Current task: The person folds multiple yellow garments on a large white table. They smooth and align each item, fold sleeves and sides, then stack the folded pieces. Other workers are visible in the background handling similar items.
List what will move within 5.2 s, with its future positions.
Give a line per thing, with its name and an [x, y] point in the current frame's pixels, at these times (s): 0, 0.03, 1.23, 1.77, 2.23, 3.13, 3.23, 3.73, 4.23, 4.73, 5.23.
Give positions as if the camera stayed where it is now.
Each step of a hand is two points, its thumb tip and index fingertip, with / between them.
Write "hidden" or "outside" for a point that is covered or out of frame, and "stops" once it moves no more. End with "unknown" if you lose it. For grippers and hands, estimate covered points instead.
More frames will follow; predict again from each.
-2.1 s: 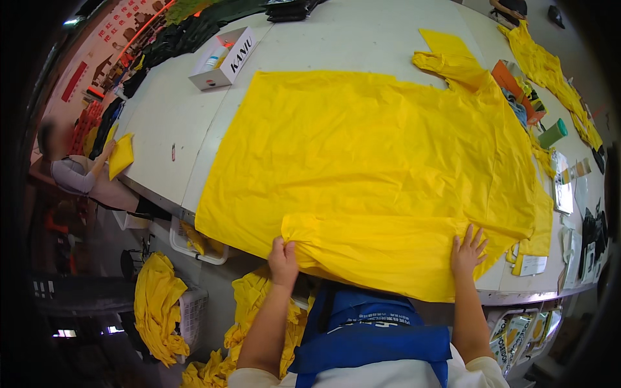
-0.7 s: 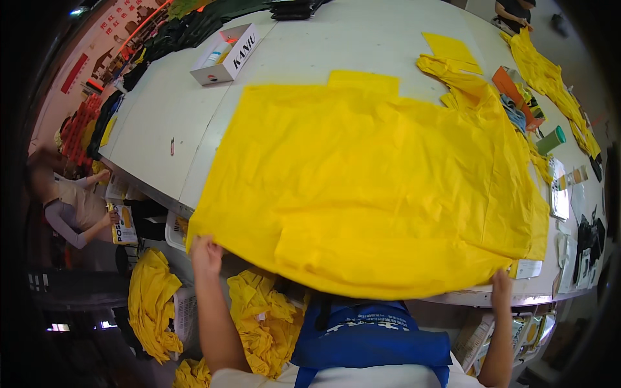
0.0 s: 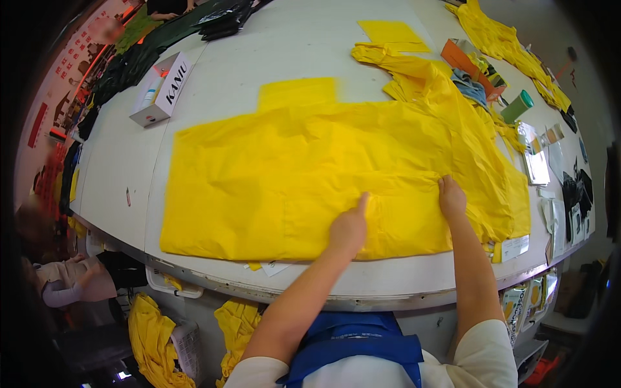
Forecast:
yellow raincoat: [340, 184] [342, 183] [366, 186] [383, 169] [384, 179] [379, 183] [372, 186] [348, 177] [345, 180] [417, 200] [404, 196]
left hand: [368, 227]/[360, 208] [363, 223]/[355, 204] [380, 173]/[380, 151] [443, 163]/[444, 140] [354, 166]/[347, 141] [412, 125]/[404, 116] [375, 123]/[367, 107] [315, 186]/[310, 175] [357, 188]/[360, 198] [388, 212]/[384, 217] [386, 218]/[385, 224]
right hand: [442, 182]/[447, 185] [441, 182]/[446, 184] [465, 122]/[469, 114] [451, 92]/[447, 89] [449, 185]/[453, 156] [462, 204]/[461, 198] [455, 197]/[455, 186] [336, 182]/[339, 157] [393, 217]/[388, 186] [502, 248]/[509, 248] [458, 281]/[458, 271]

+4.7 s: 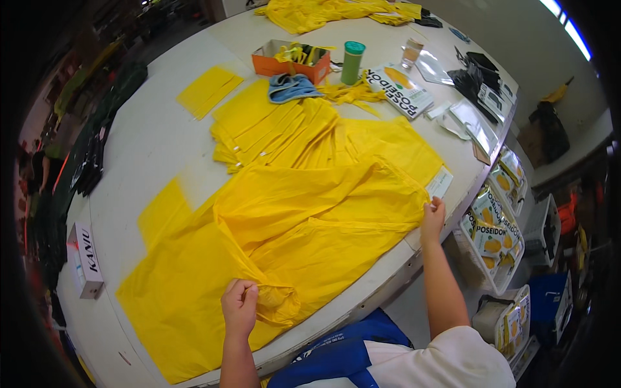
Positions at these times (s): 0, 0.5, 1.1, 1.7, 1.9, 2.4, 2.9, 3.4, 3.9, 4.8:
yellow raincoat: [281, 247] [267, 255] [253, 271] [238, 280] [227, 289] [210, 301] [205, 308] stops
small thread snips: hidden hidden hidden hidden [329, 181] [307, 315] [323, 286] [316, 269] [303, 290] [302, 293]
left hand: [252, 287]/[253, 291] [263, 284]/[266, 290] [262, 295]/[265, 299] [267, 299]/[272, 301] [263, 303]/[271, 304] [267, 306]/[276, 307] [267, 309]/[277, 309] [268, 311]/[277, 312] [268, 311]/[276, 314] [269, 309]/[278, 309]
right hand: [417, 203]/[426, 196] [378, 278]/[375, 267] [332, 261]/[329, 252] [299, 201]/[295, 197] [324, 197]/[326, 193] [290, 309]/[274, 309] [297, 311]/[274, 305] [298, 305]/[286, 290] [296, 310]/[278, 297] [296, 309]/[281, 299]

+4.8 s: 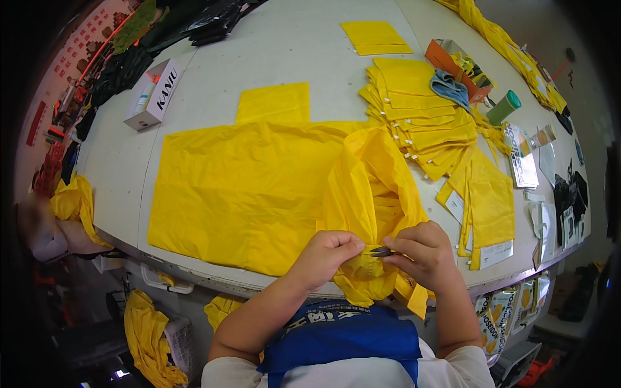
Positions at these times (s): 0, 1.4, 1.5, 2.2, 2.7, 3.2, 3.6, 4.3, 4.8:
yellow raincoat: [296, 201] [303, 201] [300, 201] [305, 201] [304, 202] [308, 196] [277, 196] [274, 194] [270, 194]
small thread snips: [382, 252] [379, 248] [403, 235] [476, 189] stops
left hand: [361, 245]/[367, 251] [364, 236]/[371, 244] [362, 235]/[370, 242] [381, 287]/[393, 279] [241, 194]/[240, 175] [241, 171]/[244, 150] [245, 180]/[236, 174] [221, 166]/[223, 163] [204, 170]/[209, 167]
right hand: [389, 261]/[390, 244] [385, 253]/[387, 240] [422, 216]/[423, 210] [383, 229]/[391, 228] [427, 264]/[427, 243] [377, 154]/[374, 139] [389, 144]/[387, 139] [394, 133]/[396, 134] [390, 136]/[392, 135]

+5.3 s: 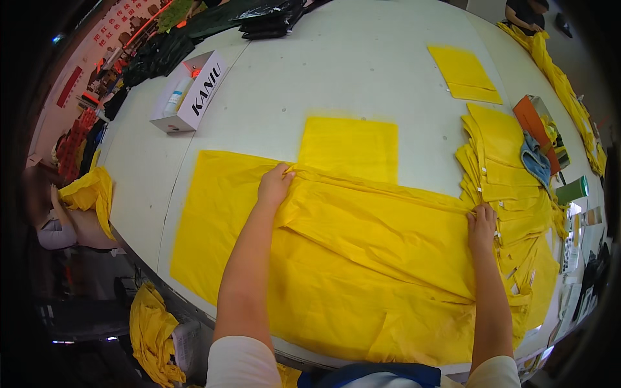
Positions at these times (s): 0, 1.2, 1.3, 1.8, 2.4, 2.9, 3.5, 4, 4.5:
yellow raincoat: [340, 262] [366, 313] [367, 313] [379, 312] [333, 304] [333, 304] [490, 309] [458, 314] [448, 322]
left hand: [292, 173]/[287, 171] [303, 325]/[301, 300] [303, 322]/[300, 297] [299, 319]/[295, 295] [279, 318]/[270, 298] [204, 283]/[206, 275] [485, 364]/[511, 351] [429, 363]/[452, 346] [401, 330]/[410, 308]
right hand: [471, 214]/[475, 208] [468, 340]/[472, 329] [497, 316]/[506, 302] [512, 300]/[513, 298] [410, 333]/[421, 312] [337, 345]/[358, 319] [336, 349]/[337, 333] [525, 321]/[523, 320] [527, 299]/[527, 299]

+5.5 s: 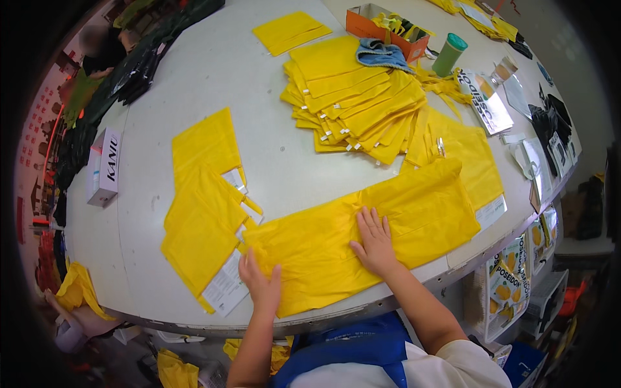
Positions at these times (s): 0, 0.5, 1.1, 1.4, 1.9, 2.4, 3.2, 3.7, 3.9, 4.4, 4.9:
yellow raincoat: [359, 238] [409, 224] [383, 239] [373, 220] [352, 236] [350, 248] [337, 266] [315, 313] [320, 318] [258, 249] [253, 237]
left hand: [282, 270]/[261, 251] [445, 262]/[418, 218] [323, 267]/[331, 245] [311, 251]/[321, 234] [326, 278]/[336, 256] [347, 279]/[337, 264] [356, 281]/[365, 274] [293, 309]/[286, 285] [295, 310]/[291, 298] [250, 295]/[225, 276] [246, 294]/[227, 275]
right hand: [355, 244]/[361, 216] [365, 232]/[356, 215] [372, 313]/[361, 295] [430, 243]/[416, 215] [389, 223]/[394, 192] [383, 249]/[373, 230] [366, 304]/[369, 269] [369, 318]/[348, 296] [363, 321]/[344, 288] [277, 265]/[275, 236] [273, 258]/[272, 235]

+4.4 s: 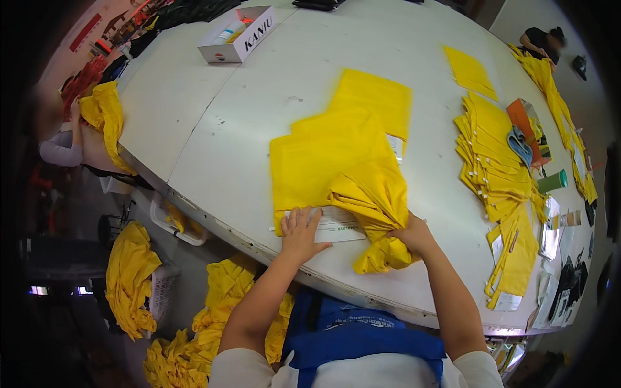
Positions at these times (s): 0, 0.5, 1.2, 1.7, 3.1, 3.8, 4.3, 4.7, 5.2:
yellow raincoat: [378, 211] [381, 198] [383, 199] [382, 206] [382, 239] [376, 256] [402, 261] [402, 253] [410, 261]
yellow pouch with white label: [312, 182] [312, 184] [287, 179] [312, 206] [330, 173] [318, 196] [410, 198] [412, 196] [423, 213]
left hand: [329, 243]/[321, 211] [321, 239]/[319, 211] [283, 221]/[275, 213] [310, 266]/[303, 247] [333, 241]/[348, 225] [374, 223]/[373, 220] [360, 265]/[353, 226] [384, 253]/[386, 226] [379, 278]/[387, 257]
right hand: [391, 235]/[398, 212] [391, 227]/[396, 209] [392, 223]/[400, 208] [390, 231]/[402, 215] [391, 259]/[400, 226] [380, 271]/[386, 235] [417, 250]/[419, 235] [412, 240]/[417, 224] [434, 238]/[427, 227]

